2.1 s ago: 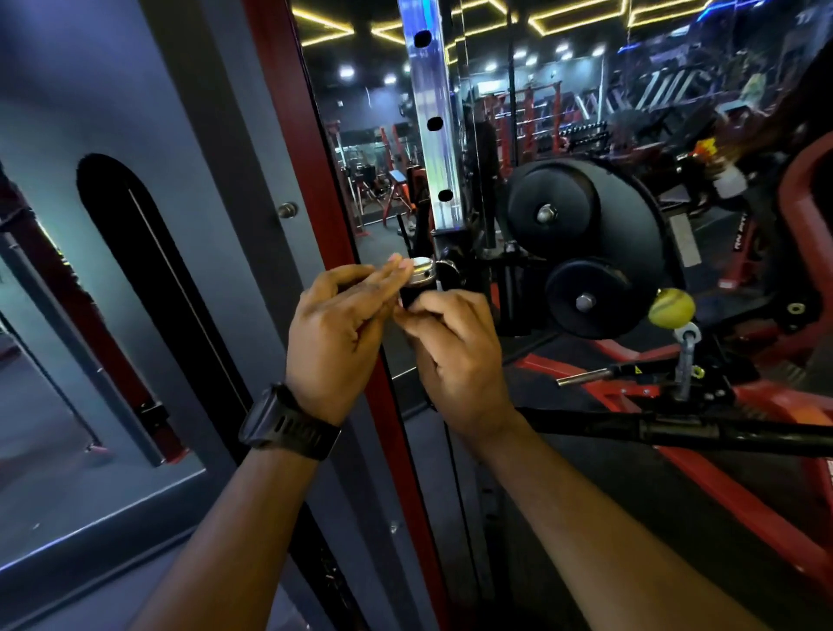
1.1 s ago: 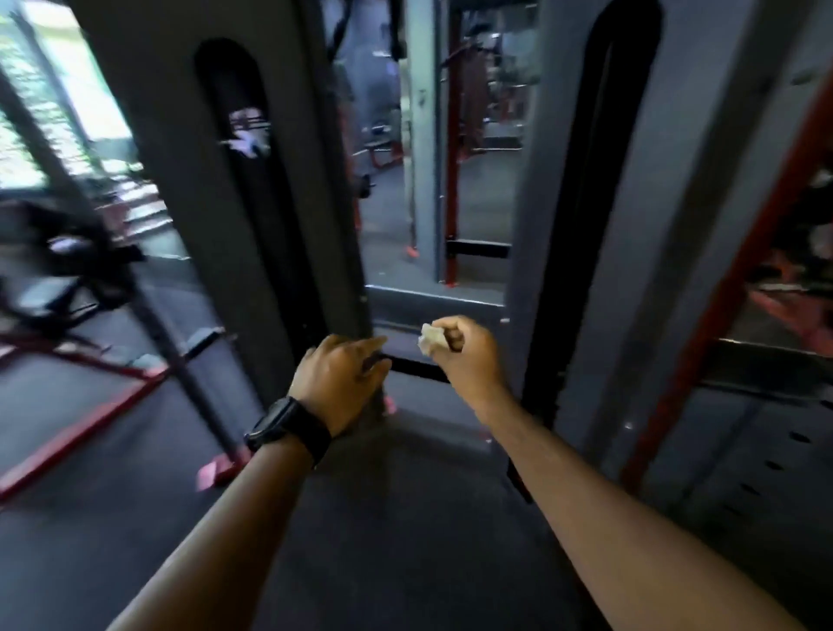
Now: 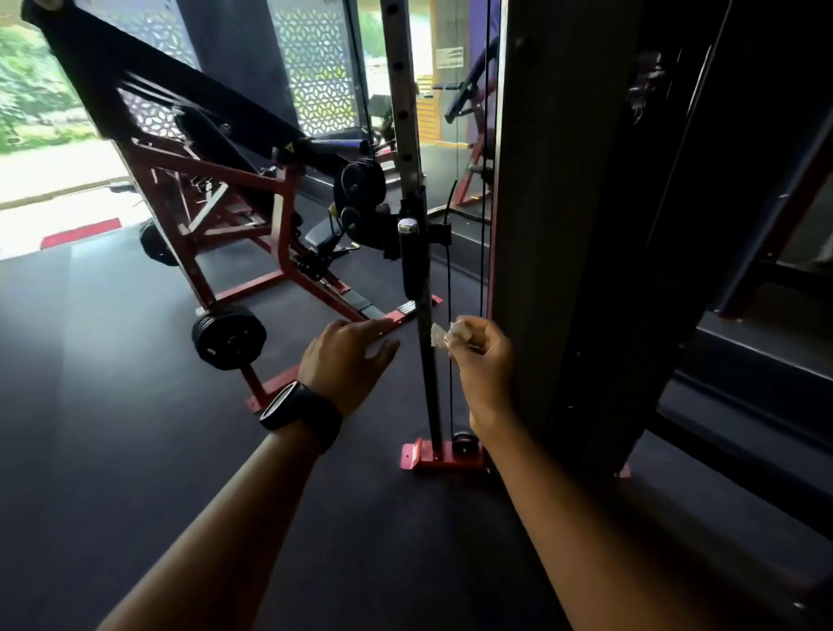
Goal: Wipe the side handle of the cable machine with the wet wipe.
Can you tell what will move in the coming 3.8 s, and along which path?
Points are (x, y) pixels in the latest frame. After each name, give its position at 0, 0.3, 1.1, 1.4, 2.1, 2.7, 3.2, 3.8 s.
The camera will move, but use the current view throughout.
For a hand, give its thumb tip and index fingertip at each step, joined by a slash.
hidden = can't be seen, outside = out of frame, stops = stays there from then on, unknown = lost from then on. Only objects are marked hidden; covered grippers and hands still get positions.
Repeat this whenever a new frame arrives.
small white wet wipe: (445, 336) (431, 281) (422, 247) (422, 252) (422, 261) (420, 285) (423, 276) (419, 272)
left hand: (392, 340)/(390, 317) (395, 270)/(394, 249) (409, 242)/(409, 221) (405, 242)/(406, 220) stops
right hand: (446, 335)/(455, 322) (432, 280)/(441, 273) (419, 249)/(421, 244) (421, 254)/(423, 255) (422, 268)/(422, 271) (424, 284)/(424, 285) (428, 276)/(426, 273) (421, 271)/(421, 269)

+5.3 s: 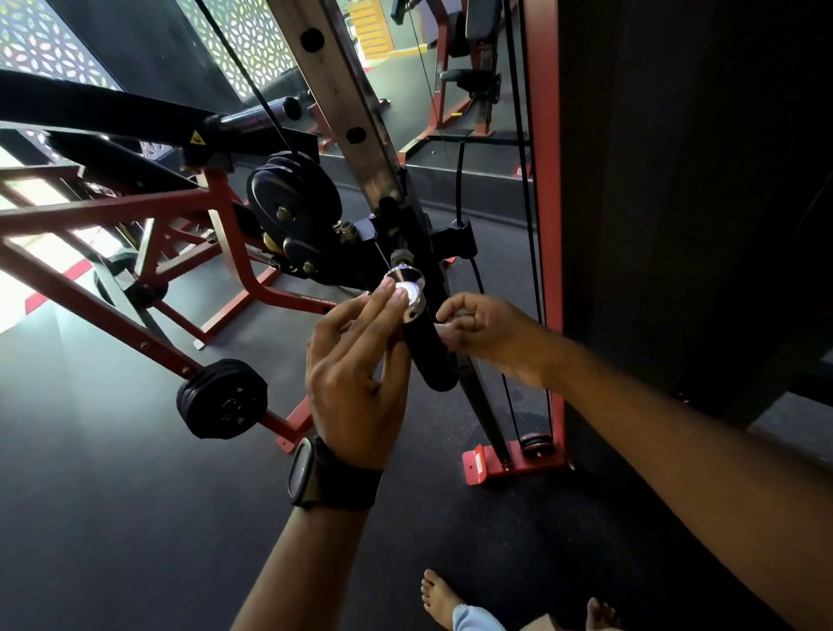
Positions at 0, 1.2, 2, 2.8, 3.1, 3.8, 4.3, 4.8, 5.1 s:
small white wet wipe: (441, 328) hidden (451, 322) (459, 345) (457, 330) (453, 366) (449, 398) (452, 369) (444, 371)
right hand: (436, 331)/(432, 325) (450, 364)/(440, 358) (456, 326)/(452, 323) (459, 347)/(455, 348) (455, 335)/(451, 332) (457, 364)/(451, 366) (450, 391)/(449, 383) (447, 389)/(453, 385) (436, 387)/(442, 381)

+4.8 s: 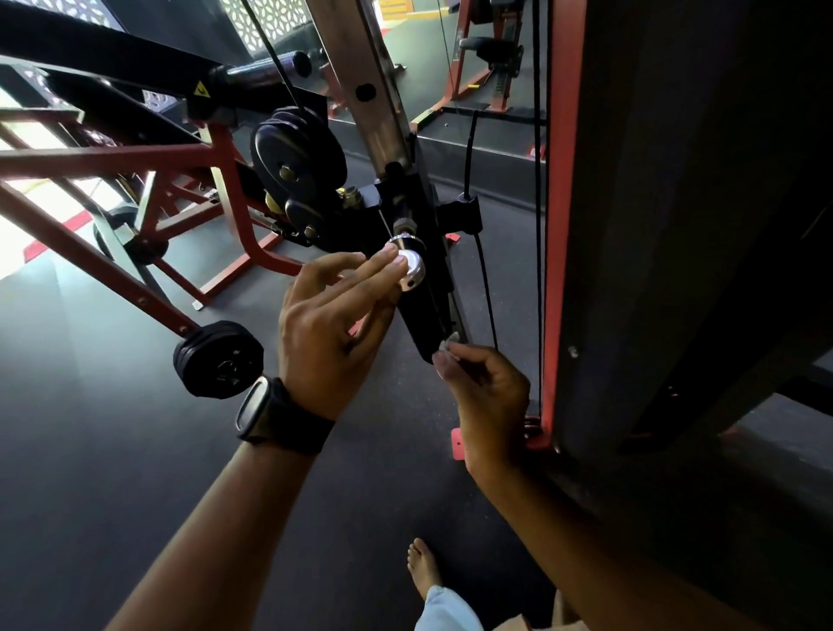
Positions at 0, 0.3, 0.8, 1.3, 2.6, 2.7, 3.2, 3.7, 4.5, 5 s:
small white wet wipe: (448, 343) (439, 344) hidden hidden hidden hidden (398, 358) (383, 296) hidden hidden
left hand: (386, 290)/(393, 254) (386, 292)/(398, 258) (387, 286)/(402, 257) (382, 284)/(402, 255) (384, 282)/(400, 255) (383, 282)/(397, 254) (381, 279)/(383, 246) (394, 265)/(393, 226) (400, 259)/(385, 217) (397, 263)/(382, 221)
right hand: (441, 363)/(447, 358) (430, 359)/(436, 354) (423, 326)/(428, 314) (417, 325)/(423, 316) (431, 360)/(432, 349) (425, 366)/(425, 354) (399, 357)/(403, 356) (382, 319)/(391, 301) (410, 308)/(430, 299) (406, 323)/(416, 314)

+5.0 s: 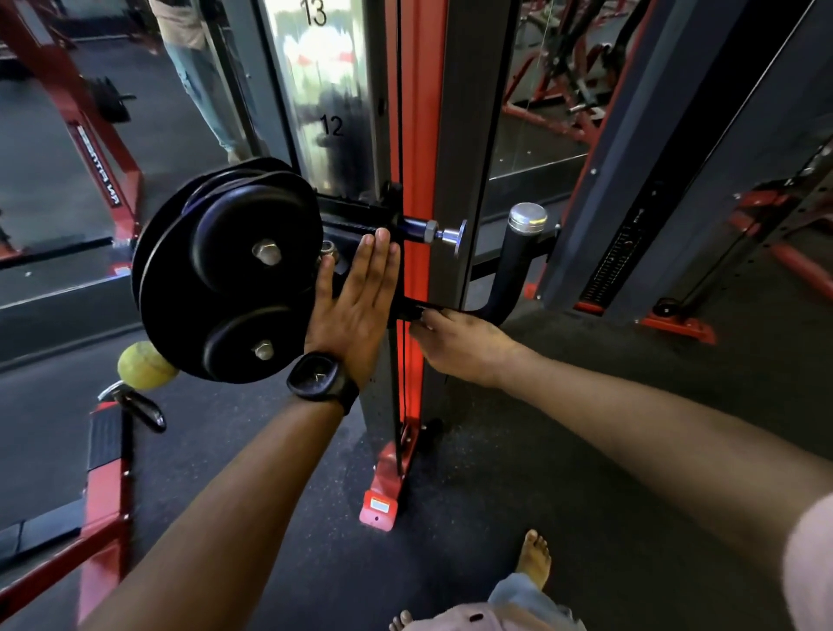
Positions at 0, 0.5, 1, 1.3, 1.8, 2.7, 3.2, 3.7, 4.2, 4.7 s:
small white wet wipe: hidden (465, 320) (469, 308) (484, 316) (479, 304) (461, 315) (453, 320) (464, 310) (476, 300) (489, 289)
left hand: (380, 303)/(393, 248) (373, 299)/(392, 250) (395, 286)/(382, 231) (382, 278)/(374, 228) (405, 256)/(379, 189) (387, 273)/(378, 196) stops
right hand: (427, 344)/(418, 336) (477, 360)/(459, 347) (481, 340)/(467, 325) (500, 349)/(486, 340) (496, 341)/(480, 326) (494, 332)/(479, 321) (456, 347)/(446, 332) (432, 358)/(417, 335) (461, 348)/(447, 334) (516, 306)/(504, 296)

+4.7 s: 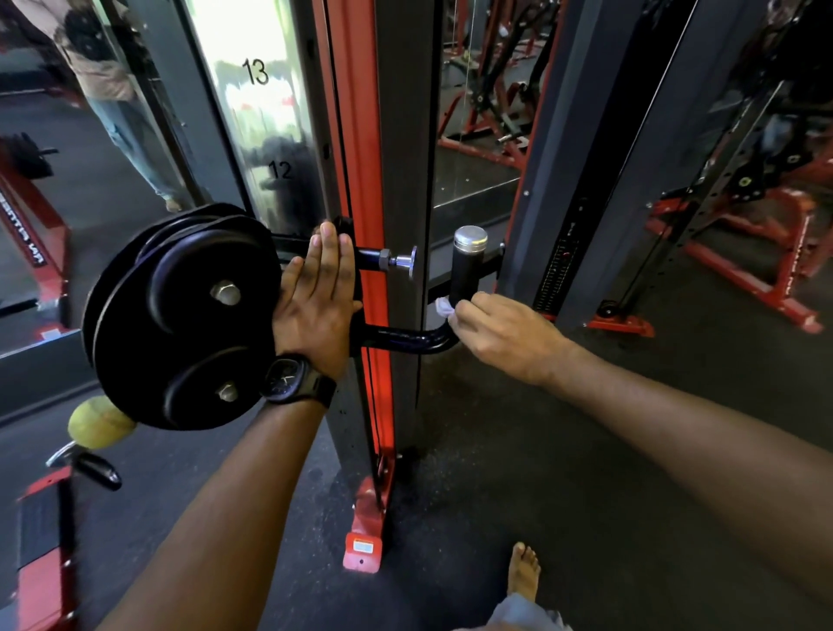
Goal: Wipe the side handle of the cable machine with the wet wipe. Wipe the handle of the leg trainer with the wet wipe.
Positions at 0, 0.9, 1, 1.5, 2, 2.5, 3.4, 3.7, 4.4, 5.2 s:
small white wet wipe: (445, 307) (437, 275) (446, 281) (380, 344) (333, 551) hidden hidden hidden hidden hidden
left hand: (345, 303)/(334, 233) (337, 309)/(334, 240) (337, 309)/(332, 241) (344, 373)/(330, 326) outside/(239, 617) unknown
right hand: (471, 320)/(460, 312) (459, 278)/(452, 275) (466, 306)/(450, 287) (392, 359)/(382, 344) (334, 543)/(334, 539) unknown

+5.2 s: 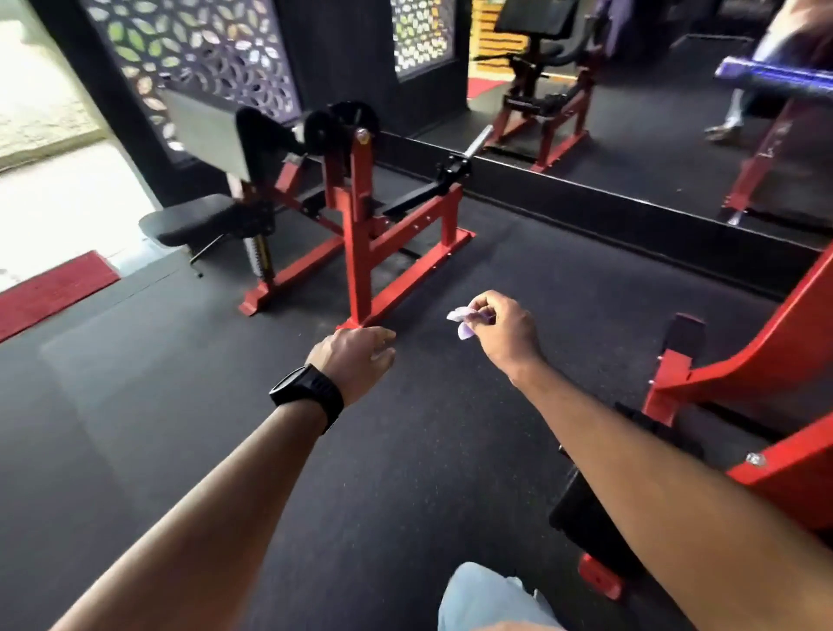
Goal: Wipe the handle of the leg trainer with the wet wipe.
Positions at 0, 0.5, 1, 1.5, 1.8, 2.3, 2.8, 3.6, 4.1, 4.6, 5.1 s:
small white wet wipe: (465, 320) (520, 201) (584, 129) (669, 106) (758, 101) outside outside outside outside outside outside
left hand: (391, 351)/(394, 336) (477, 191)/(483, 186) (545, 125)/(552, 125) (642, 100)/(651, 102) (728, 95)/(738, 98) outside outside outside outside outside outside
right hand: (467, 316)/(471, 321) (527, 199)/(526, 195) (593, 132)/(589, 127) (673, 107)/(670, 104) (758, 105)/(758, 100) outside outside outside outside outside outside

